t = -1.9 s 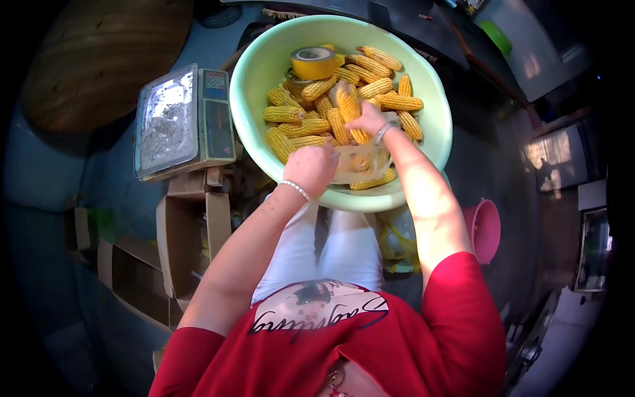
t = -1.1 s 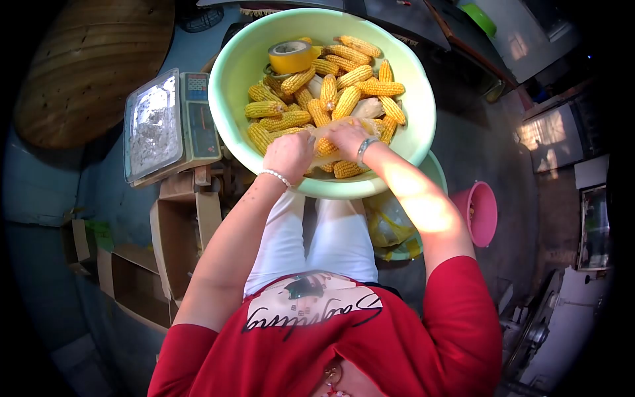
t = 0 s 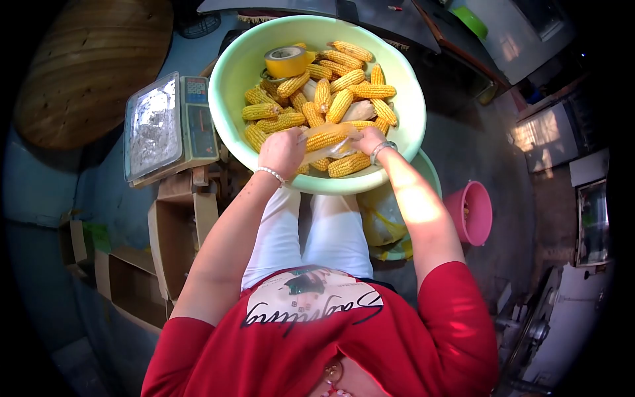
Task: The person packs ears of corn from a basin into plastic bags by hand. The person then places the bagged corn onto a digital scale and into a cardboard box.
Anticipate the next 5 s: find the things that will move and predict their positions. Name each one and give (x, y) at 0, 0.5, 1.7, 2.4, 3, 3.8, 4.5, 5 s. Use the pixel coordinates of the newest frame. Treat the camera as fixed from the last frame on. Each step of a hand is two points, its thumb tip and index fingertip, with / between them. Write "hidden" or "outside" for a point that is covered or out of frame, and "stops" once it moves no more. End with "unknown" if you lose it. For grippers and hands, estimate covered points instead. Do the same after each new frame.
yellow ear of corn: (326, 138) (327, 137) (327, 164) (330, 161) (302, 112) (161, 119) (152, 118) (163, 112)
clear plastic bag: (328, 144) (328, 142) (332, 158) (333, 154) (296, 95) (156, 116) (148, 118) (157, 113)
left hand: (304, 139)/(297, 142) (301, 136)/(298, 138) (328, 136)/(330, 126) (343, 118)/(344, 114) (265, 10)/(289, 14) (127, 78)/(130, 76) (163, 136)/(152, 135) (166, 137)/(159, 132)
right hand: (350, 142)/(358, 137) (365, 122)/(363, 132) (353, 147)/(350, 135) (357, 148)/(354, 125) (362, 157)/(358, 151) stops

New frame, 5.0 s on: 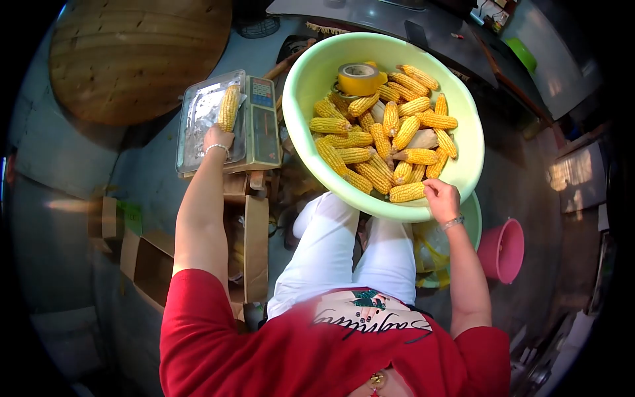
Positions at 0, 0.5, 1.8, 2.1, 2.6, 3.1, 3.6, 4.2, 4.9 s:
left hand: (228, 135)/(220, 129) (224, 137)/(215, 126) (214, 148)/(200, 141) (242, 203)/(241, 199) (270, 234)/(271, 234) (264, 229)/(266, 228) (231, 186)/(234, 186) (208, 125)/(197, 119) (202, 103)/(202, 107)

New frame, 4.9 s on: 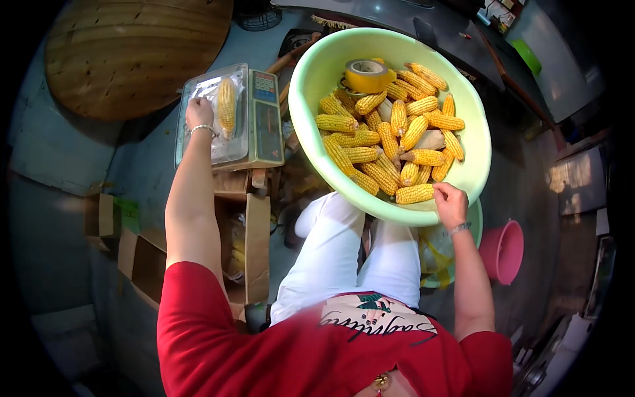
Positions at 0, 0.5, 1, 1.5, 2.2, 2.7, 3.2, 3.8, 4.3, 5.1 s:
yellow ear of corn: (226, 106) (232, 110) (403, 134) (415, 196) (409, 196) (405, 193) (403, 193) (399, 192) (397, 186) (405, 188)
clear plastic bag: (222, 106) (235, 98) (402, 116) (413, 186) (409, 190) (406, 187) (404, 188) (398, 186) (397, 181) (404, 183)
left hand: (203, 98)/(202, 102) (225, 45)/(226, 48) (417, 72)/(410, 73) (438, 163)/(434, 161) (441, 172)/(444, 168) (424, 162)/(428, 148) (407, 173)/(413, 163) (402, 171)/(403, 172) (398, 154)/(395, 150) (411, 168)/(401, 166)
right hand: (436, 191)/(436, 188) (438, 190)/(436, 188) (439, 189)/(438, 186) (432, 182)/(436, 164) (415, 172)/(410, 171) (425, 164)/(414, 169) (421, 166)/(415, 166) (408, 167)/(406, 166) (411, 171)/(411, 165) (422, 147)/(420, 144)

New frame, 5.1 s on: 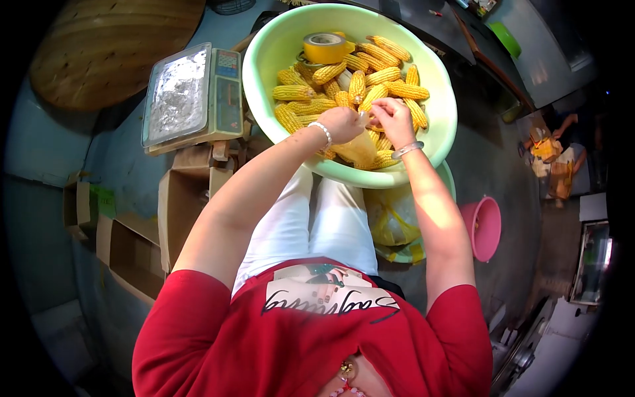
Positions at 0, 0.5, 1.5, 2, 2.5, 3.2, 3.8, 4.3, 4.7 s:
yellow ear of corn: (357, 150) (330, 115) (174, 197) (187, 236) (202, 241) (204, 226) (213, 221) (205, 217) (207, 217)
clear plastic bag: (357, 145) (331, 101) (170, 194) (184, 235) (200, 240) (202, 227) (212, 221) (204, 219) (205, 222)
left hand: (363, 129)/(353, 128) (339, 79)/(334, 83) (155, 183)/(155, 190) (175, 228)/(177, 230) (194, 240)/(196, 241) (194, 228)/(196, 226) (207, 230)/(208, 231) (208, 239)/(207, 232) (207, 228)/(208, 231)
right hand: (373, 107)/(371, 105) (371, 87)/(366, 87) (276, 155)/(278, 108) (275, 153)/(276, 112) (277, 153)/(274, 113) (278, 150)/(273, 113) (276, 151)/(276, 113) (272, 151)/(272, 113) (274, 150)/(271, 112)

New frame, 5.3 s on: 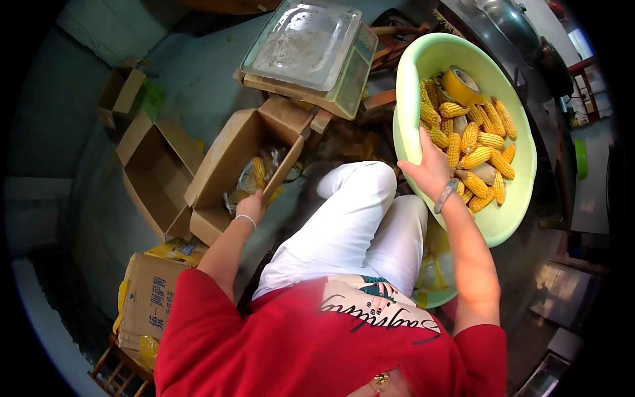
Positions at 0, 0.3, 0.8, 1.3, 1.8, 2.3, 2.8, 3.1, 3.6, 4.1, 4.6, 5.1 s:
clear plastic bag: hidden hidden hidden hidden hidden (463, 270) (439, 262) (447, 263) (481, 270) (475, 269) (442, 265) (489, 265)
yellow plastic bag: (437, 259) (437, 259) (437, 259) (437, 259) (452, 267) (462, 271) (446, 262) (457, 266) (471, 273) (473, 276) (457, 266) (474, 275)
left hand: (261, 205)/(260, 194) (264, 207)/(262, 196) (299, 192)/(302, 182) (317, 191)/(321, 183) (347, 193)/(352, 188) (411, 236)/(424, 238) (409, 245)/(420, 247) (416, 248)/(426, 249) (440, 272)/(447, 271) (441, 272)/(447, 268) (440, 276)/(443, 272) (447, 279)/(449, 273)
right hand: (402, 163)/(419, 126) (404, 163)/(422, 131) (474, 264)/(470, 264) (451, 269)/(455, 261) (459, 266)/(459, 267) (481, 269)/(482, 266) (437, 270)/(436, 266) (454, 263)/(452, 262) (503, 273)/(503, 269) (503, 269)/(502, 267) (445, 273)/(447, 267) (486, 275)/(486, 271)

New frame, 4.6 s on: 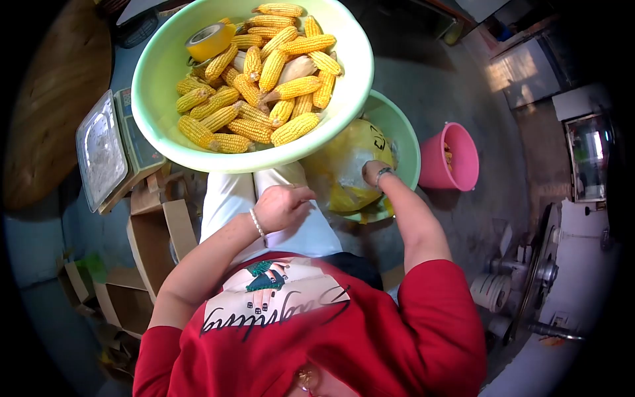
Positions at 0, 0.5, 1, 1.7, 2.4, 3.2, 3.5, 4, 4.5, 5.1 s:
clear plastic bag: (356, 171) (394, 129) (358, 149) (248, 133) (234, 126) (243, 126) (243, 146) (265, 116) (274, 120) (265, 120)
yellow plastic bag: (350, 167) (350, 168) (350, 168) (355, 165) (353, 166) (299, 192) stops
left hand: (309, 207)/(312, 199) (316, 203)/(319, 194) (350, 145)/(349, 147) (233, 135)/(236, 130) (218, 150)/(224, 139) (233, 143)/(234, 121) (234, 140)/(239, 123) (208, 116)/(197, 108) (233, 108)/(235, 101) (237, 117)/(234, 115)
right hand: (366, 174)/(364, 167) (402, 139)/(397, 136) (362, 161)/(354, 160) (362, 174)/(360, 170) (356, 194)/(355, 192) (277, 159)/(275, 107) (269, 141)/(261, 131) (328, 91)/(324, 89) (309, 104)/(307, 98) (277, 132)/(273, 116)

